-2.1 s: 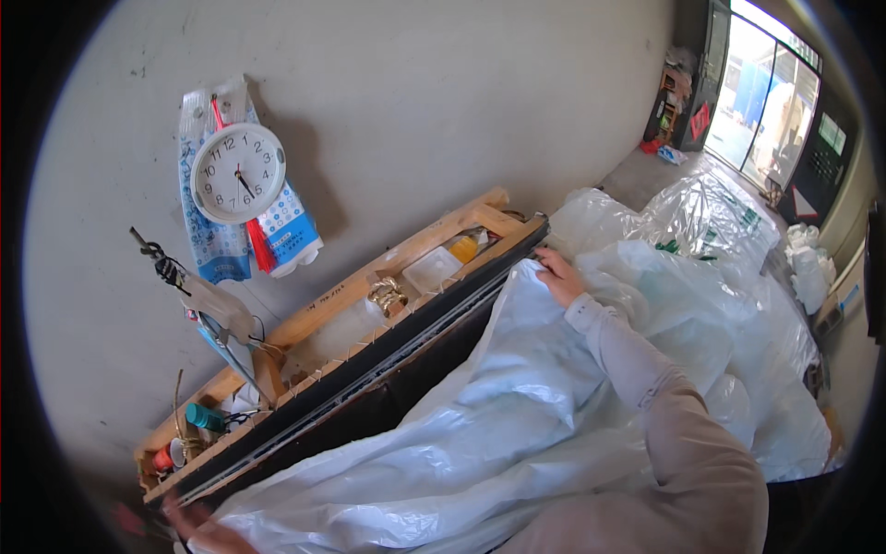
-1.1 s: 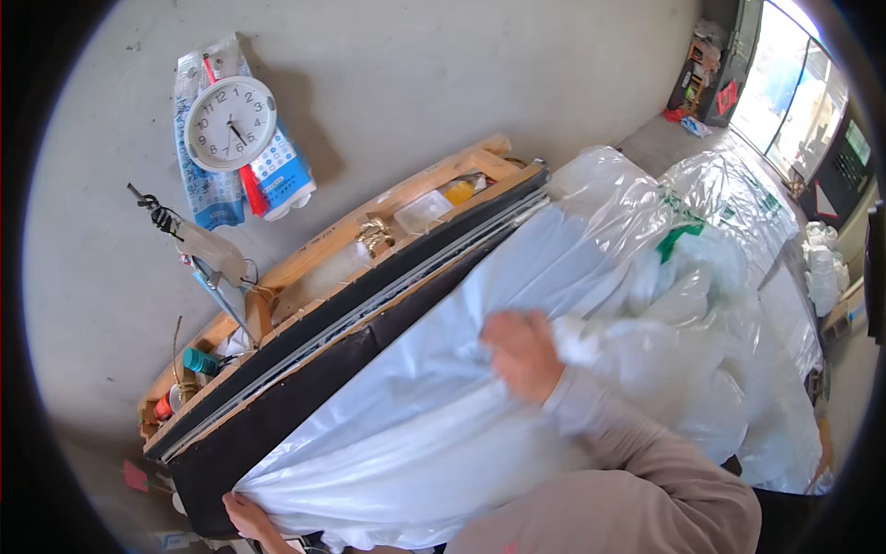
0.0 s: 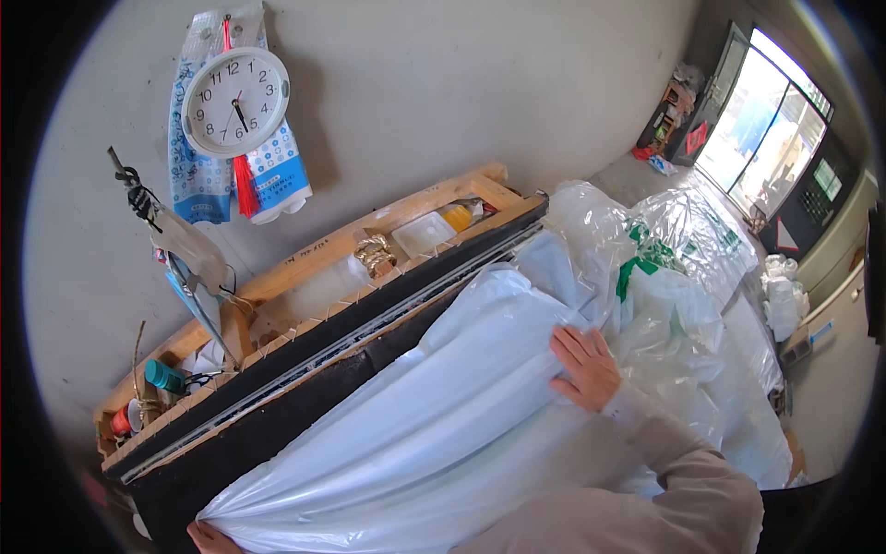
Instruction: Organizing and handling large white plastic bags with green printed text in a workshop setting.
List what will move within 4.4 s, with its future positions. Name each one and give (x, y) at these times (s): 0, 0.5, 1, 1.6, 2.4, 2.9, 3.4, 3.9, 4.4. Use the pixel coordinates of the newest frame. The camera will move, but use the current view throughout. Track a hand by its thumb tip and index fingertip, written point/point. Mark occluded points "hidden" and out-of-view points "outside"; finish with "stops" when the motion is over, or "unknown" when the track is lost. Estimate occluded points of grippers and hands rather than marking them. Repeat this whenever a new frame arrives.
large white plastic bag with green print: (485, 402) (505, 417) (462, 444) (368, 432) (510, 406) (589, 398) (543, 376) (505, 405) (426, 438)
wooden heat sealer press frame: (318, 298) (318, 298) (318, 298) (271, 338) (304, 304) stops
left hand: (198, 525)/(199, 527) outside outside (184, 453)/(173, 458) (309, 504)/(297, 510) (420, 476)/(415, 462) (306, 520)/(275, 504) (177, 507)/(186, 513) (185, 517)/(185, 519)
right hand: (552, 368)/(557, 344) (504, 370)/(501, 332) (554, 220)/(549, 208) (555, 214)/(555, 219) (509, 304)/(509, 300) (486, 477)/(465, 448) (583, 367)/(584, 353) (519, 352)/(519, 316) (558, 237)/(559, 226)

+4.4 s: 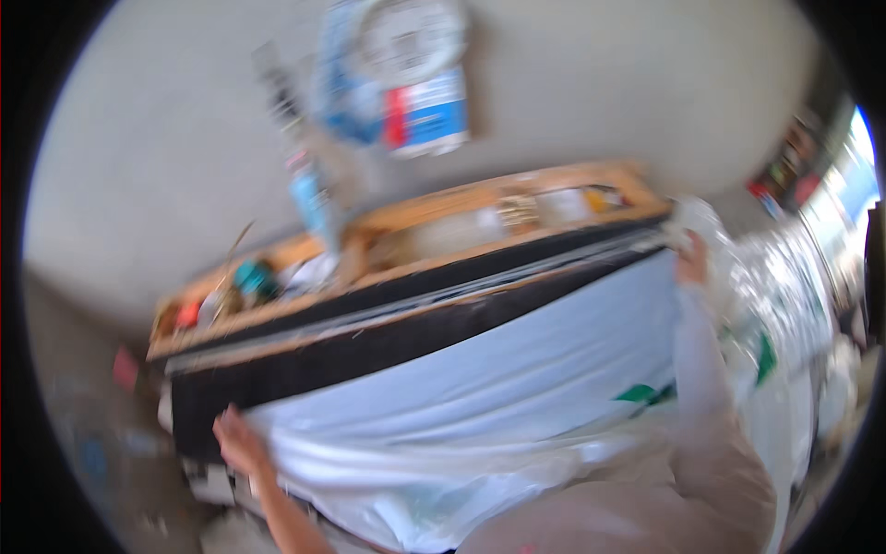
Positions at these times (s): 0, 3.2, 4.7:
large white plastic bag with green print: (512, 402) (551, 383) (580, 386)
left hand: (228, 415)/(226, 417) (193, 490)/(194, 489) (334, 428)/(326, 432)
right hand: (682, 243)/(684, 233) (623, 267)/(624, 256) (644, 265)/(650, 247)

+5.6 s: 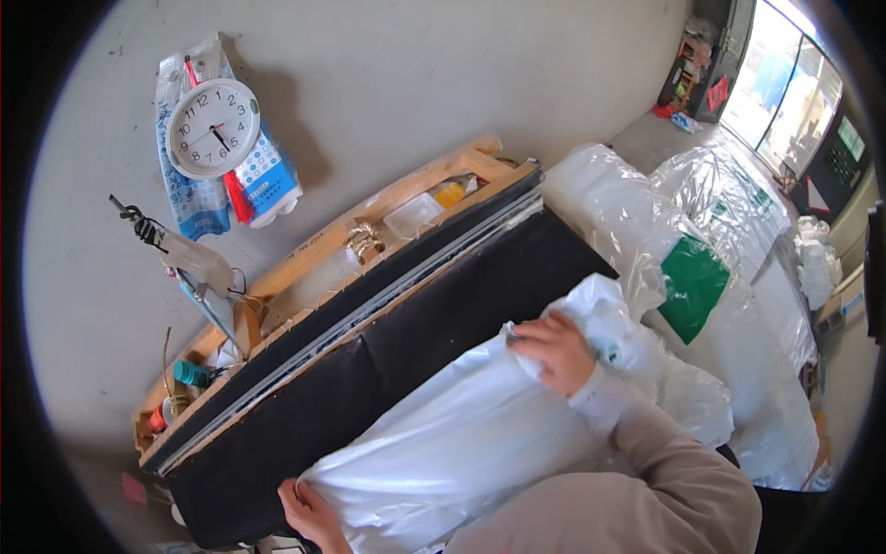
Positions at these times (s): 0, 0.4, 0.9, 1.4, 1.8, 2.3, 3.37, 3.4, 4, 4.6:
large white plastic bag with green print: (478, 429) (471, 420) (462, 408) (465, 403) (458, 419) (455, 428) (426, 388) (430, 384) (477, 423) (512, 444)
wooden heat sealer press frame: (321, 287) (321, 287) (321, 287) (321, 287) (321, 287) (321, 287) (321, 308) (323, 305) (321, 290) (321, 290)
left hand: (305, 484)/(301, 481) (302, 474)/(299, 472) (303, 472)/(300, 469) (303, 471)/(299, 469) (316, 518)/(312, 517) (326, 551)/(320, 553) (277, 390)/(270, 393) (276, 392)/(270, 394) (388, 425)/(365, 399) (125, 416)/(125, 400)
right hand: (538, 359)/(521, 335) (560, 392)/(544, 382) (484, 304)/(483, 287) (503, 306)/(505, 301) (461, 342)/(451, 324) (427, 341)/(419, 323) (502, 201)/(518, 212) (501, 204)/(519, 213) (485, 349)/(493, 337) (607, 323)/(598, 295)

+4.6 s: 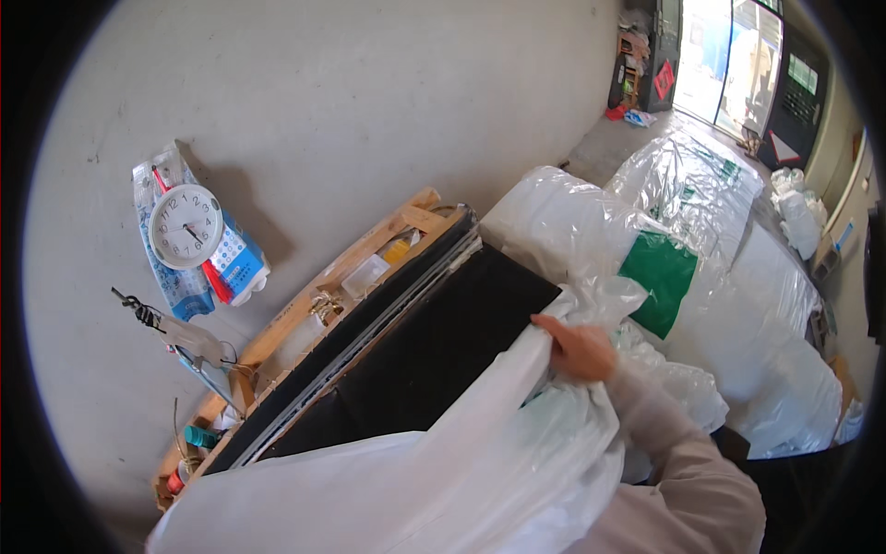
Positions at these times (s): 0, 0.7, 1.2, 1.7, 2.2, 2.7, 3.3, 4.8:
large white plastic bag with green print: (478, 471) (475, 412) (490, 418) (392, 470) (367, 499) (394, 491) (426, 415) (370, 500)
left hand: (144, 472)/(143, 459) outside (240, 528)/(241, 530) (230, 543)/(232, 540) (234, 538)/(245, 547) (235, 535)/(244, 542) (236, 542)/(242, 545) outside
right hand: (566, 344)/(551, 318) (557, 339)/(555, 319) (591, 279)/(593, 266) (491, 264)/(489, 249) (356, 481)/(360, 474) (373, 463)/(382, 459) (500, 249)/(504, 232) (524, 228)/(527, 218)

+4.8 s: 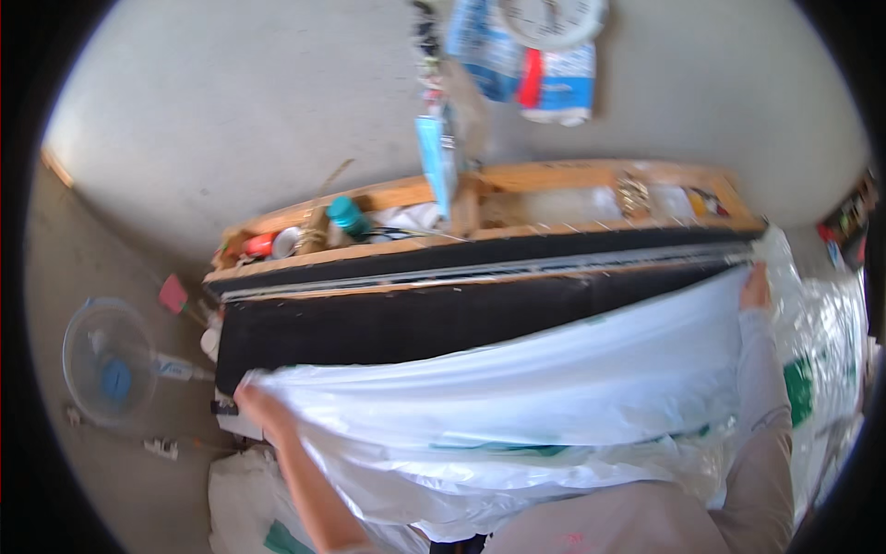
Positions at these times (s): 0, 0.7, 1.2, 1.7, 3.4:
large white plastic bag with green print: (512, 409) (503, 359) (627, 374) (487, 504) outside
wooden heat sealer press frame: (485, 215) (483, 251) (486, 209) stops
left hand: (242, 394)/(244, 389) (273, 306)/(264, 305) (240, 358)/(227, 347) (616, 501)/(628, 494) outside
right hand: (751, 266)/(754, 259) (755, 245)/(749, 244) (720, 297)/(731, 276) (565, 442)/(522, 400) (381, 547)/(379, 528)

